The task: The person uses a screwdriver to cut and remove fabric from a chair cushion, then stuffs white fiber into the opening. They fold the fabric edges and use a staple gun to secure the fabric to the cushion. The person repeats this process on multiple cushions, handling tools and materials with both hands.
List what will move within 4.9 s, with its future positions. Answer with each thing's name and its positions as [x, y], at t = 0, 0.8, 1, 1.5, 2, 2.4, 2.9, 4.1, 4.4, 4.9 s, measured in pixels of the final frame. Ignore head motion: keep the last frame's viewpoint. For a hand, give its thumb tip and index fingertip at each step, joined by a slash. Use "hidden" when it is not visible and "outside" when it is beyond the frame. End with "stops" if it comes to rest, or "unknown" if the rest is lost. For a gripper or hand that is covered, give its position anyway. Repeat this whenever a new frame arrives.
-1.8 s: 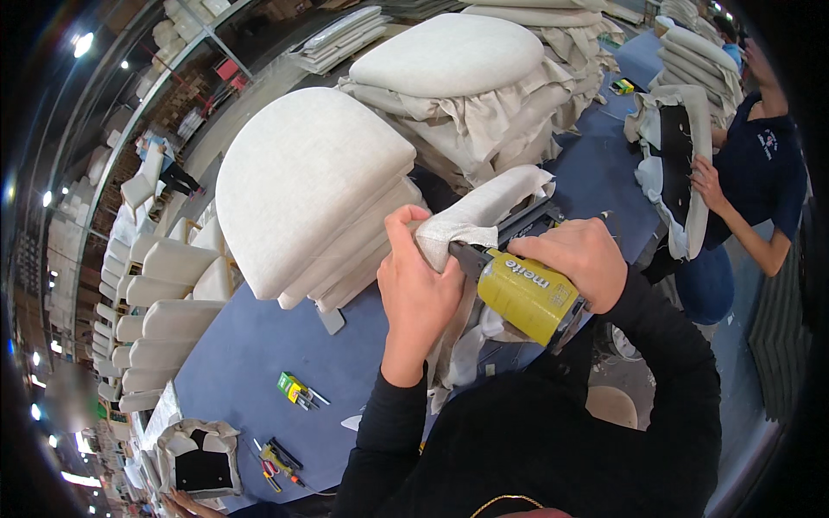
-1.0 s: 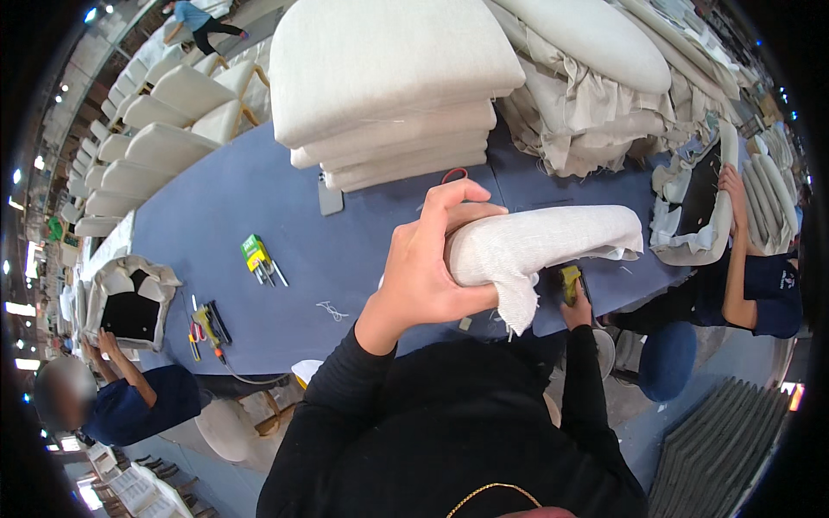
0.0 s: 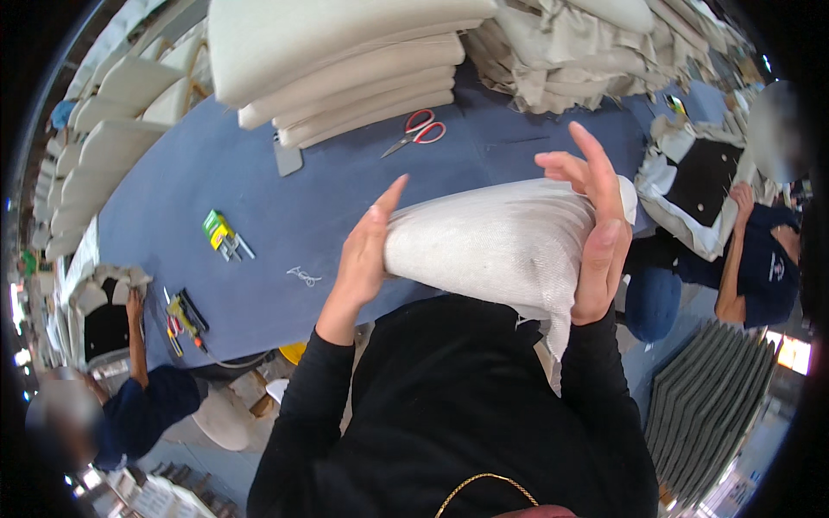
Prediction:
beige fabric seat cushion with black underside: [490, 246] [490, 236] [508, 229] [533, 258] [538, 225] [516, 160] [486, 178] [533, 206] [535, 212] [480, 277]
yellow-handled screwdriver: hidden hidden hidden hidden hidden hidden hidden [415, 267] [382, 265] [361, 270]
left hand: [375, 207]/[397, 179] [437, 102]/[460, 26] [420, 97]/[465, 48] [540, 315]/[573, 236] [530, 286]/[560, 238] [497, 238]/[464, 134] [409, 252]/[401, 188] [401, 277]/[406, 257] [366, 285]/[371, 267] [359, 279]/[353, 267]
right hand: [616, 218]/[568, 138] [530, 186]/[538, 109] [550, 203]/[557, 117] [583, 214]/[604, 109] [563, 175]/[589, 59] [580, 93]/[548, 68] [600, 124]/[593, 108] [597, 246]/[646, 211] [602, 259]/[659, 234] [538, 364]/[596, 315]

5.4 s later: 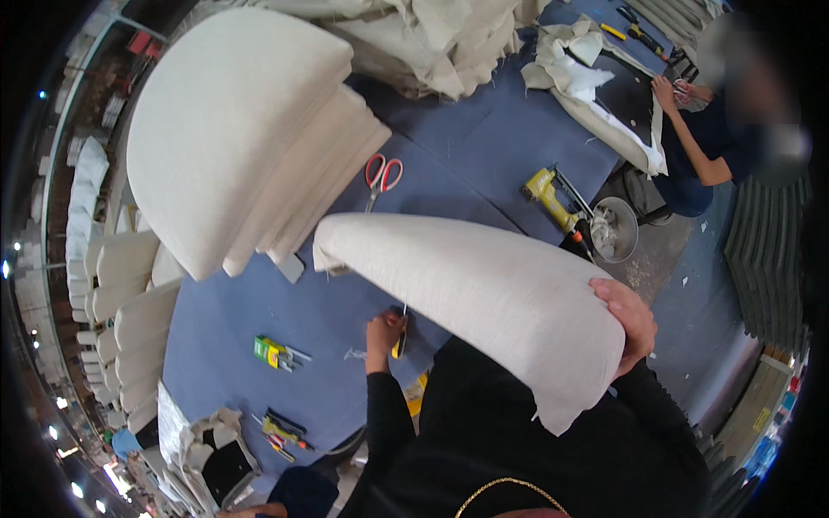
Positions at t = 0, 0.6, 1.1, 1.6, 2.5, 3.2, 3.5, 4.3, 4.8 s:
beige fabric seat cushion with black underside: [486, 291] [517, 280] [537, 231] [518, 223] [504, 180] [488, 236] [490, 235] [437, 241] [467, 249]
thin dark metal rod: [474, 131] [474, 131] [450, 214] [425, 294] [356, 232] stops
left hand: [404, 317]/[395, 318] [443, 180]/[438, 171] [458, 156]/[455, 148] [435, 309]/[436, 317] [418, 324]/[409, 317] [513, 275]/[501, 264] [559, 293]/[549, 272] [590, 268]/[585, 256] [544, 339]/[530, 346]
right hand: [585, 353]/[605, 305] [661, 313]/[647, 298] [648, 303]/[651, 275] [630, 277]/[655, 244] [643, 202]/[658, 160] [552, 220]/[583, 156] [553, 206]/[580, 148] [519, 197]/[541, 139] [540, 216]/[556, 173]

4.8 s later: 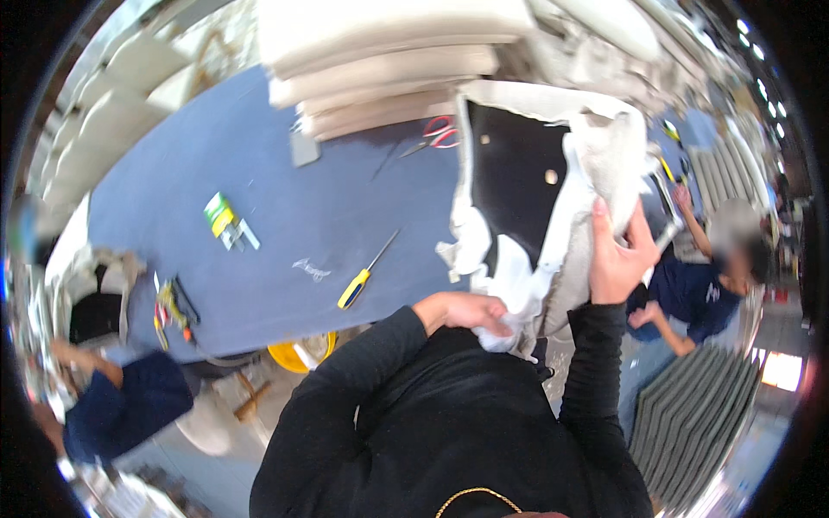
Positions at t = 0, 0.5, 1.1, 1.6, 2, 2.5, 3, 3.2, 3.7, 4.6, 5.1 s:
beige fabric seat cushion with black underside: [538, 194] [555, 249] [551, 265] [540, 257] [509, 234] [431, 307] [440, 291] [482, 264] [536, 237] [532, 216] [518, 200]
yellow-handled screwdriver: [367, 271] hidden hidden hidden hidden hidden [286, 188] [420, 109] [570, 123] [515, 69] [574, 204]
wad of white fiber stuffing: [496, 333] [533, 228] [554, 146] [585, 144] [571, 135] [518, 170] [528, 183] [563, 177] [596, 165] [628, 190] [651, 210]
left hand: [512, 337]/[493, 340] [529, 235]/[556, 217] [548, 158]/[547, 139] [584, 153]/[588, 130] [423, 181]/[395, 169] [334, 323]/[331, 325] [345, 179]/[341, 187] [463, 130]/[453, 127] [587, 157]/[568, 154] [557, 83]/[547, 85] [592, 217]/[583, 195]
right hand: [598, 204]/[620, 184] [584, 317]/[609, 262] [597, 352]/[600, 201] [614, 275]/[609, 186] [564, 139]/[549, 133] [525, 178]/[498, 183] [550, 181]/[528, 179] [579, 179]/[563, 169] [610, 155]/[596, 150] [610, 224]/[621, 186] [617, 191]/[627, 189]

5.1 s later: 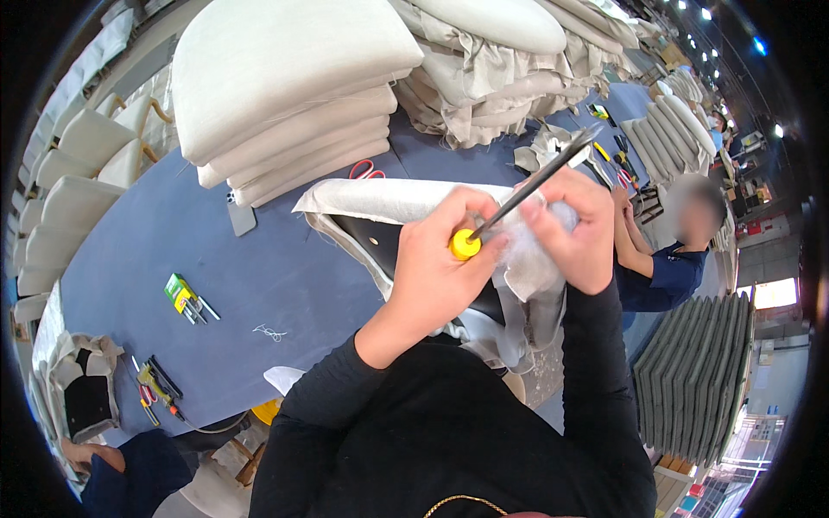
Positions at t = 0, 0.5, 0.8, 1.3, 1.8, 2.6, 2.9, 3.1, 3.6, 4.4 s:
beige fabric seat cushion with black underside: [427, 240] [453, 248] [451, 245] [455, 241] [453, 239] [460, 246] [458, 257] [450, 285] [440, 308] [421, 329]
yellow-handled screwdriver: [482, 231] [456, 292] [456, 286] [448, 275] [451, 282] [447, 298] [423, 329] [403, 370] [393, 393] [386, 407]
wad of white fiber stuffing: [560, 218] [585, 229] [582, 227] [584, 225] [576, 210] [577, 217] [573, 248] [558, 289] [545, 321] [532, 345]
left hand: [499, 241]/[485, 222] [448, 303]/[453, 289] [452, 294]/[458, 279] [444, 282]/[444, 275] [448, 290]/[446, 282] [442, 307]/[441, 299] [414, 338]/[419, 326] [393, 373]/[395, 364] [385, 402]/[391, 382] [382, 412]/[386, 396]
right hand: [518, 209]/[530, 203] [543, 226]/[555, 217] [540, 227]/[548, 215] [541, 226]/[546, 211] [537, 234]/[542, 217] [540, 247]/[545, 227] [526, 331]/[517, 228] [508, 363]/[501, 273] [495, 384]/[487, 306] [481, 391]/[469, 323]

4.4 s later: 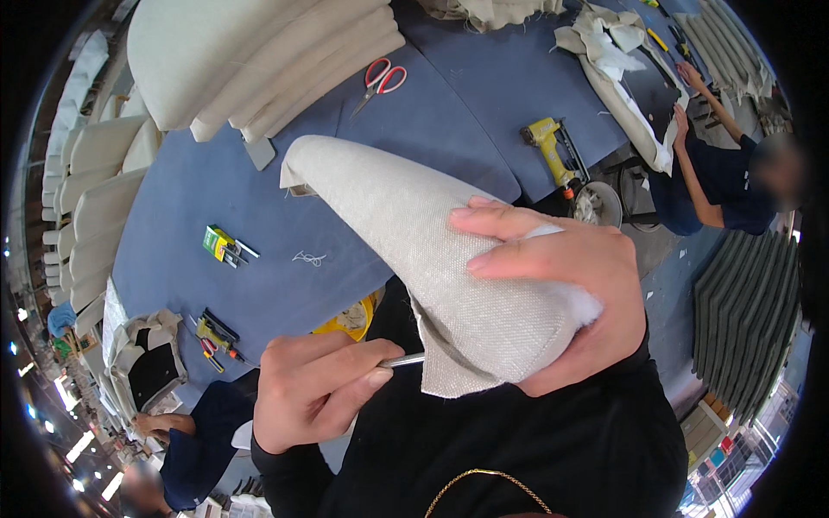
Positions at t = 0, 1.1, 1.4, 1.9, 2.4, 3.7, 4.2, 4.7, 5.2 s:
beige fabric seat cushion with black underside: [434, 259] [429, 257] [429, 250] [479, 267] [479, 267] [479, 267] [514, 157] [457, 147] [445, 142]
yellow-handled screwdriver: [387, 363] [376, 366] [352, 366] [379, 58] [502, 65] outside [318, 105] [468, 151] [447, 196]
wad of white fiber stuffing: [575, 298] [568, 301] [562, 292] [546, 177] [614, 71] [605, 179] [637, 117] [633, 114] [629, 110]
left hand: [383, 368]/[388, 350] [371, 369]/[375, 352] [345, 371]/[355, 354] [447, 71]/[436, 69] [551, 63]/[529, 72] outside [417, 58]/[420, 37] [492, 149]/[477, 108] [427, 218]/[441, 179]
right hand: [505, 348]/[479, 266] [503, 357]/[465, 268] [500, 356]/[468, 257] [528, 210]/[517, 116] [637, 28]/[577, 22] [617, 215]/[581, 126] [565, 120]/[569, 67] [518, 112]/[532, 84] [551, 121]/[565, 90]

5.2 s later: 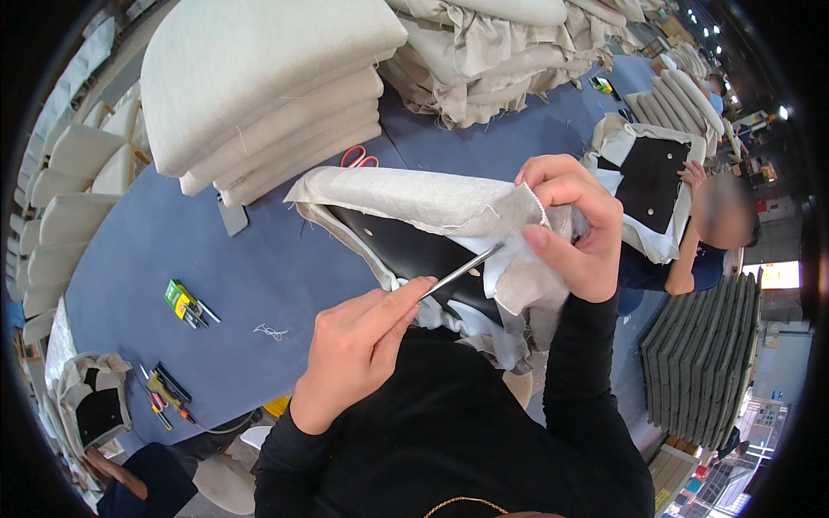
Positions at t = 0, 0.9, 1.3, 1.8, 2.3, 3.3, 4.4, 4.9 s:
beige fabric seat cushion with black underside: [427, 246] [437, 241] [441, 253] [428, 309] [417, 316] [400, 301] [413, 312] [423, 309]
yellow-handled screwdriver: [427, 291] [430, 283] [396, 326] [387, 396] [372, 401] [366, 393] [362, 404] [321, 394]
wad of white fiber stuffing: [575, 225] [572, 224] [564, 258] [552, 302] [537, 343] [497, 286] [528, 335] [528, 334]
left hand: [409, 309]/[424, 278] [404, 305]/[423, 273] [382, 340]/[398, 311] [362, 405]/[391, 371] [353, 412]/[374, 379] [349, 402]/[369, 370] [349, 416]/[368, 383] [308, 403]/[325, 381]
right hand: [517, 236]/[529, 212] [519, 238]/[531, 216] [522, 330]/[499, 228] [488, 399]/[465, 321] [482, 406]/[464, 336] [478, 396]/[497, 343] [462, 395]/[516, 293] [474, 393]/[483, 322]

